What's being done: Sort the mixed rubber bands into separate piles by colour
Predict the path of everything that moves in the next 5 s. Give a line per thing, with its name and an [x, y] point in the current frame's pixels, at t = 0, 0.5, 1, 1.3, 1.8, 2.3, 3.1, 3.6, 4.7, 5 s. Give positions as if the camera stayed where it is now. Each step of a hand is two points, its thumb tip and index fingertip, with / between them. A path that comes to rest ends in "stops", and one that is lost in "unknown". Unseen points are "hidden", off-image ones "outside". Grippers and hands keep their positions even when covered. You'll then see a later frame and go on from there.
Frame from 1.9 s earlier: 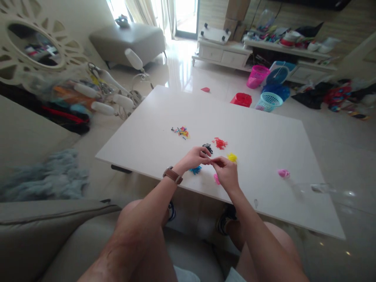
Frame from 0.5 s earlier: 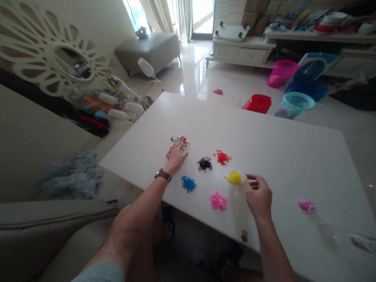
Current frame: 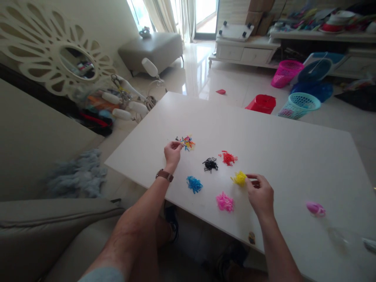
left hand: [182, 144]/[180, 143] [216, 172]/[214, 171] [221, 177]/[217, 175] [222, 177]/[220, 176] [226, 182]/[222, 177] [199, 160]/[201, 158] [190, 156]/[190, 150] [193, 157]/[193, 148] [200, 155]/[195, 152] [218, 176]/[215, 169]
right hand: [246, 177]/[246, 177] [215, 175]/[216, 168] [227, 173]/[227, 173] [245, 176]/[247, 177] [219, 183]/[220, 181] [245, 176]/[245, 176] [249, 177]/[249, 176] [247, 177]/[246, 177] [239, 175]/[239, 176] [225, 178]/[224, 175]

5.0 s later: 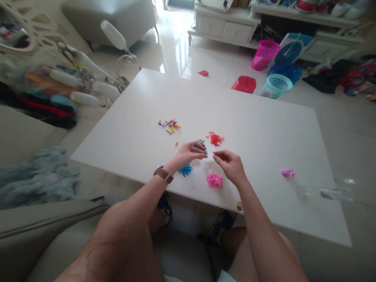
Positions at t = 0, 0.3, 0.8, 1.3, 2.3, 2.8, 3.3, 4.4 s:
blue rubber band: [205, 154] [207, 157] [206, 153] [187, 168] hidden hidden hidden hidden
orange-red rubber band: [177, 144] [177, 144] [177, 144] [177, 144] [177, 144] [177, 144] [177, 145] [210, 152]
left hand: [207, 156]/[204, 150] [209, 162]/[207, 154] [203, 157]/[201, 151] [193, 143]/[189, 141] [195, 156]/[197, 156] [174, 144]/[176, 141] [177, 144]/[178, 146] [204, 153]/[202, 152]
right hand: [214, 157]/[213, 154] [208, 159]/[207, 158] [210, 153]/[210, 154] [189, 169]/[187, 171] [234, 150]/[235, 149] [234, 154]/[236, 153] [235, 155]/[236, 154] [212, 152]/[215, 149]

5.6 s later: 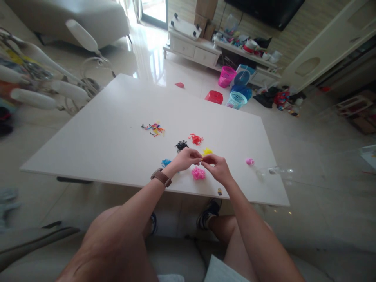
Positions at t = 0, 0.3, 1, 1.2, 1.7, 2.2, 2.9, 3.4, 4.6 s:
red rubber band: hidden hidden hidden hidden hidden [146, 138] [145, 139] [190, 143] [203, 139]
left hand: [202, 161]/[202, 162] [195, 144]/[195, 146] [161, 143]/[158, 137] [159, 142]/[157, 135] [161, 136]/[160, 133] [178, 139]/[174, 138] [145, 143]/[147, 141] [190, 145]/[188, 144] [186, 143]/[182, 142]
right hand: [201, 163]/[200, 162] [214, 150]/[214, 152] [213, 152]/[213, 154] [214, 152]/[213, 155] [218, 150]/[217, 153] [203, 150]/[201, 153] [201, 150]/[200, 153] [193, 147]/[193, 146] [204, 142]/[205, 143]

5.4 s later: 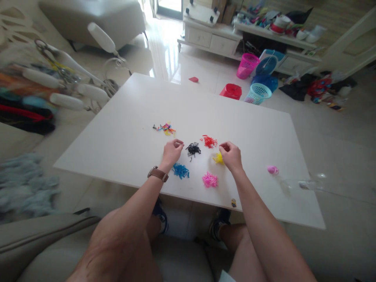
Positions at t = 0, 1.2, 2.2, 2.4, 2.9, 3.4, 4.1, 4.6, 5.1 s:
small bunch of mixed rubber bands: hidden hidden hidden hidden [162, 134] [162, 136] [197, 149] [199, 155] [183, 146]
left hand: [185, 146]/[185, 145] [184, 146]/[185, 146] [166, 134]/[166, 131] [163, 130]/[161, 132] [162, 133]/[160, 131] [159, 132]/[160, 129] [194, 141]/[203, 142] [199, 146]/[203, 147] [185, 143]/[189, 139]
right hand: [220, 147]/[219, 148] [223, 153]/[222, 154] [224, 154]/[223, 156] [224, 154]/[223, 156] [222, 154]/[221, 157] [221, 155]/[220, 158] [210, 151]/[208, 151] [204, 151]/[202, 153] [208, 146]/[207, 148]

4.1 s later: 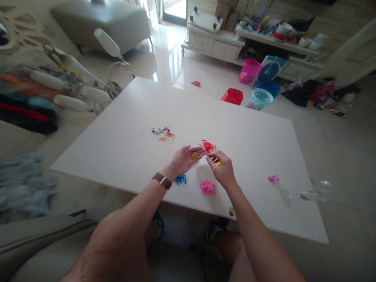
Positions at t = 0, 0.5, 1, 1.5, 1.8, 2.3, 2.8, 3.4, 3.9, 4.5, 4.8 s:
small bunch of mixed rubber bands: [195, 155] [196, 161] [181, 151] [181, 150] [180, 150] [189, 156] [193, 161] [197, 160] stops
left hand: [192, 146]/[201, 148] [197, 152]/[201, 153] [183, 148]/[187, 144] [180, 144]/[186, 141] [179, 146]/[186, 143] [191, 152]/[196, 151] [196, 158]/[201, 156] stops
right hand: [208, 157]/[206, 158] [201, 157]/[199, 159] [206, 152]/[205, 153] [194, 153]/[193, 155] [193, 149]/[192, 150] [193, 156]/[192, 156] [214, 148]/[215, 149] [227, 160]/[225, 159] [203, 164]/[202, 162] [205, 160]/[206, 159] [225, 158]/[225, 158]

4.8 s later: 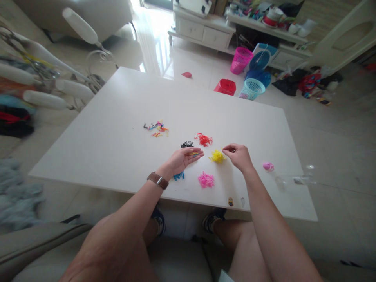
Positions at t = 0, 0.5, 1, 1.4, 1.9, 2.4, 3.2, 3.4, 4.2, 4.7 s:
right hand: [222, 150]/[222, 150] [221, 152]/[221, 152] [201, 158]/[200, 160] [202, 158]/[201, 161] [201, 159]/[200, 161] [201, 158]/[200, 161] [198, 157]/[199, 158] [205, 149]/[206, 150] [227, 155]/[226, 154] [220, 150]/[218, 152]

